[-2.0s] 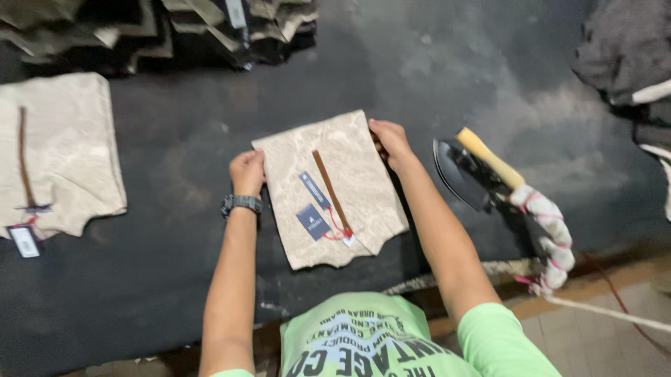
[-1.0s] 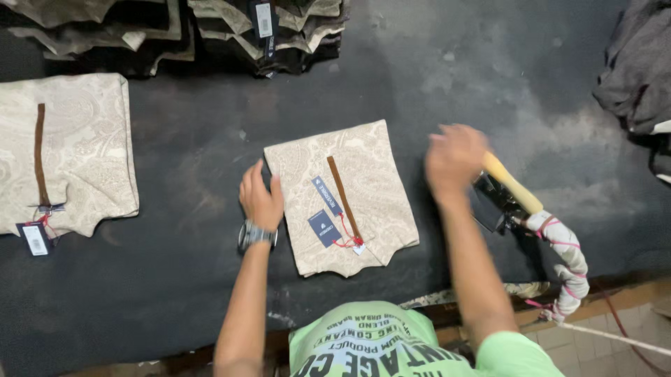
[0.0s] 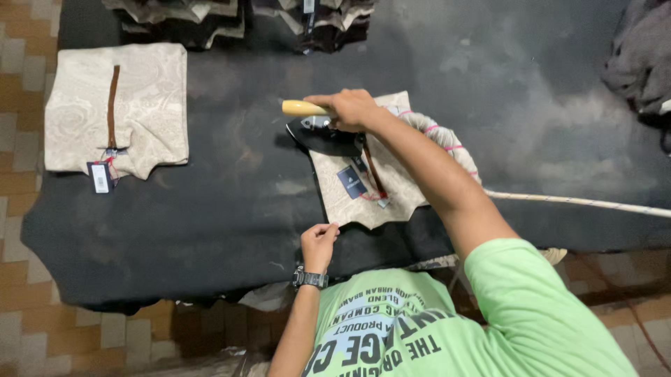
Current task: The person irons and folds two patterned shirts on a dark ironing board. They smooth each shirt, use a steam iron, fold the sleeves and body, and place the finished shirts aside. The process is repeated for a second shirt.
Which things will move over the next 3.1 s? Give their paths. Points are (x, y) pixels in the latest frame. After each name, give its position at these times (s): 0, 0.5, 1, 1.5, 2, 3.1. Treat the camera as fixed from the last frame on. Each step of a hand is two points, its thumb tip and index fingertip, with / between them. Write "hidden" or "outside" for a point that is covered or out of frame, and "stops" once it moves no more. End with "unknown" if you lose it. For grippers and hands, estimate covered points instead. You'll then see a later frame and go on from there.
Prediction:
beige paisley zip shirt with tags: (367, 168) (364, 152) (364, 152) (359, 140) (370, 156) outside
steam iron with wooden handle: (325, 128) (349, 202) (385, 119) (440, 187) (499, 162) (499, 162)
left hand: (335, 224)/(336, 228) (289, 214)/(290, 216) (289, 210)/(286, 208) (318, 204)/(308, 203) (321, 211)/(316, 213) outside
right hand: (334, 128)/(303, 99) (377, 200)/(342, 195) (396, 122)/(385, 88) (451, 192)/(452, 157) (449, 173)/(463, 174) (211, 81)/(214, 71)

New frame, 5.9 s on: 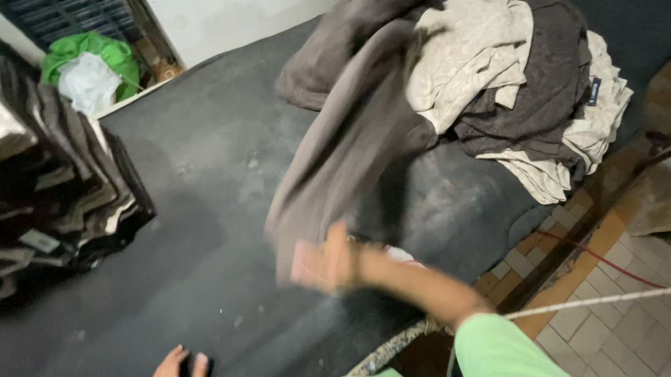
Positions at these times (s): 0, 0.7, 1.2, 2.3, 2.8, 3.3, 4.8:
steam iron with wooden handle: (342, 248) (342, 248) (337, 252) (393, 193) stops
dark grey paisley zip shirt: (341, 157) (202, 315) hidden outside outside outside outside
crumpled dark grey shirt with tag: (325, 61) (297, 127) stops
left hand: (171, 348)/(173, 343) outside unknown
right hand: (315, 246)/(319, 245) outside (347, 269)/(336, 248) (269, 375)/(256, 343) outside outside (510, 294)/(511, 287)

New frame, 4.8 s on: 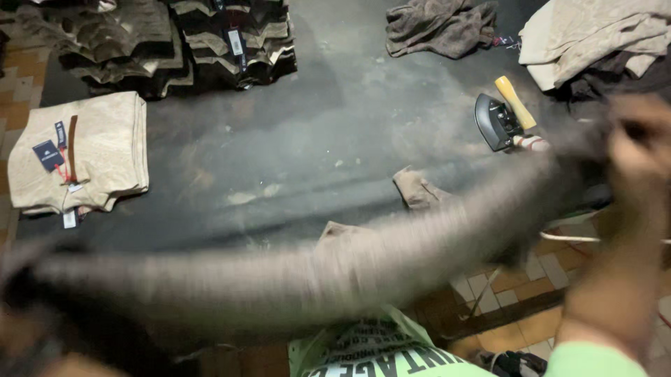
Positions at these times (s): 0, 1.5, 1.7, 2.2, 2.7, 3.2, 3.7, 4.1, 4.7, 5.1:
dark grey paisley zip shirt: (341, 272) (324, 192) (328, 199) (325, 168) (314, 180) (321, 188) (315, 182) (320, 188) stops
left hand: (40, 228)/(14, 217) (238, 285)/(226, 293) (240, 224)/(233, 229) (229, 169)/(226, 170) (263, 211)/(255, 208) (268, 221)/(256, 208) (244, 199)/(235, 203) (251, 186)/(243, 190) (235, 188)/(232, 190) (231, 193)/(225, 197)
right hand: (610, 127)/(614, 120) (459, 218)/(469, 218) (449, 199)/(448, 198) (454, 126)/(456, 122) (369, 147)/(376, 148) (385, 127)/(383, 121) (405, 193)/(398, 181) (417, 179)/(414, 175) (385, 126)/(384, 121) (362, 192)/(356, 172)

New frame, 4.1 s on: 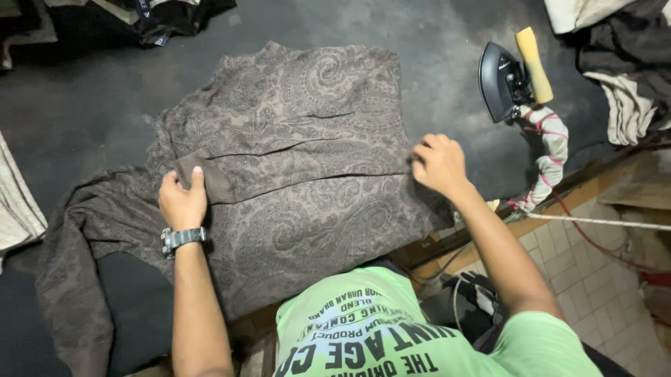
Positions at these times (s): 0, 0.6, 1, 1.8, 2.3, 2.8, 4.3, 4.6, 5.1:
dark grey paisley zip shirt: (294, 173) (289, 172) (291, 169) (296, 173) (277, 195) (299, 171) (291, 172) (285, 173) (292, 177)
left hand: (194, 169)/(183, 173) (170, 181)/(165, 179) (165, 180)/(157, 184) (36, 288)/(30, 289) (211, 251)/(225, 266) (199, 159)/(196, 140) (169, 277)/(165, 280) (184, 274)/(166, 268) (166, 180)/(152, 161)
right hand: (418, 161)/(414, 155) (379, 71)/(378, 62) (348, 173)/(339, 143) (357, 183)/(346, 158) (348, 157)/(325, 141) (391, 154)/(381, 153) (368, 130)/(366, 120) (371, 126)/(371, 118) (370, 132)/(375, 121)

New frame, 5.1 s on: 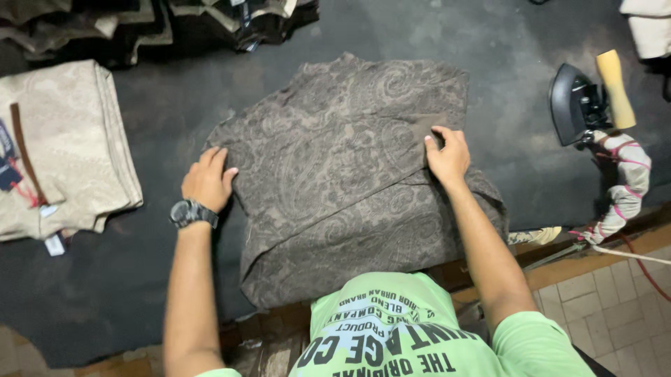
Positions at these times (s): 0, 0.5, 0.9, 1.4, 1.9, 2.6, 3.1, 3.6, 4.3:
dark grey paisley zip shirt: (346, 178) (343, 176) (340, 176) (335, 175) (353, 182) (345, 171) (316, 190) (308, 170) (308, 179)
left hand: (234, 170)/(224, 152) (218, 154)/(212, 146) (212, 140)/(202, 134) (254, 259)/(242, 243) (227, 261)/(211, 257) (452, 99)/(438, 94) (367, 102)/(353, 106) (377, 136)/(335, 123) (359, 257)/(351, 256)
right hand: (427, 140)/(434, 129) (435, 137)/(430, 124) (380, 147)/(387, 115) (496, 207)/(520, 198) (523, 224)/(532, 229) (488, 293)/(482, 284) (402, 338)/(400, 314) (422, 251)/(423, 249) (426, 245)/(427, 243)

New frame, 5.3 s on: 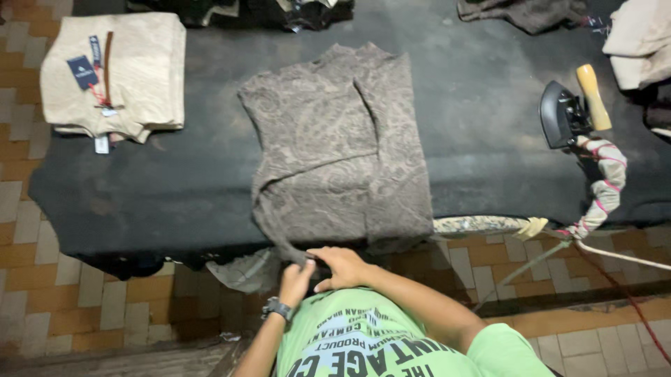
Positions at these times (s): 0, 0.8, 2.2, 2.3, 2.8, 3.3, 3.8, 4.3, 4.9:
dark grey paisley zip shirt: (338, 152) (352, 152) (360, 151) (362, 145) (366, 142) (364, 143) (358, 149) (357, 156) (354, 160)
left hand: (312, 259)/(312, 271) (335, 122)/(325, 119) (313, 100)/(301, 101) (314, 96)/(304, 97) (366, 116)/(360, 97) (351, 122)/(333, 99) (317, 250)/(298, 245) (313, 247)/(305, 247) (322, 253)/(312, 251)
right hand: (317, 284)/(312, 255) (357, 280)/(355, 276) (369, 104)/(372, 104) (374, 98)/(373, 96) (364, 95)/(365, 92) (387, 113)/(392, 102) (373, 257)/(381, 255) (371, 265)/(375, 263) (381, 266)/(383, 258)

